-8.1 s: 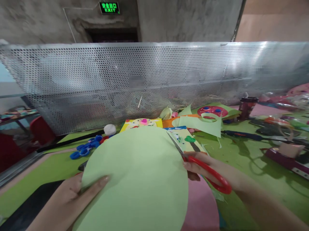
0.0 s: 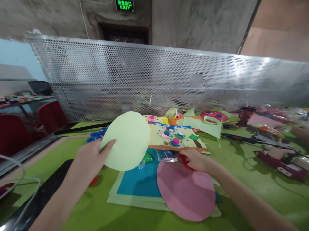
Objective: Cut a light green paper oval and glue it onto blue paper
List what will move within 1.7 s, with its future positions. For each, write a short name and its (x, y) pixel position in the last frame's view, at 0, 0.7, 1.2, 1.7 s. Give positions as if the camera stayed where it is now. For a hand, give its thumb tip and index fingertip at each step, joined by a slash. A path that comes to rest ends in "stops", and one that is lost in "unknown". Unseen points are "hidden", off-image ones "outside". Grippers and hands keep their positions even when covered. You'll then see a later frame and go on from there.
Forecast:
light green paper oval: (126, 141) (130, 140) (143, 144) (151, 159)
red-handled scissors: (181, 160) (202, 124) (182, 123) (190, 135)
left hand: (115, 139)/(110, 149) (118, 137)/(116, 149) (126, 141)/(124, 150) (133, 146)/(129, 154)
right hand: (183, 162)/(181, 162) (203, 127)/(199, 126) (171, 122)/(173, 125) (176, 140)/(175, 140)

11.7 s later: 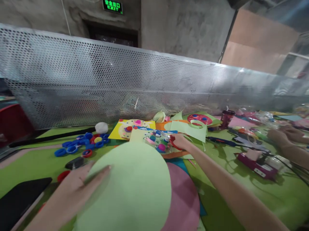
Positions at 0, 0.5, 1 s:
red-handled scissors: (172, 140) (165, 136) (148, 129)
cream card decorated with bottle caps: (155, 142) (148, 140) (133, 134)
left hand: (111, 166)/(110, 166) (121, 172)/(122, 171) (118, 172)/(120, 168)
right hand: (167, 142)/(168, 140) (160, 138)/(161, 136) (146, 128)/(148, 126)

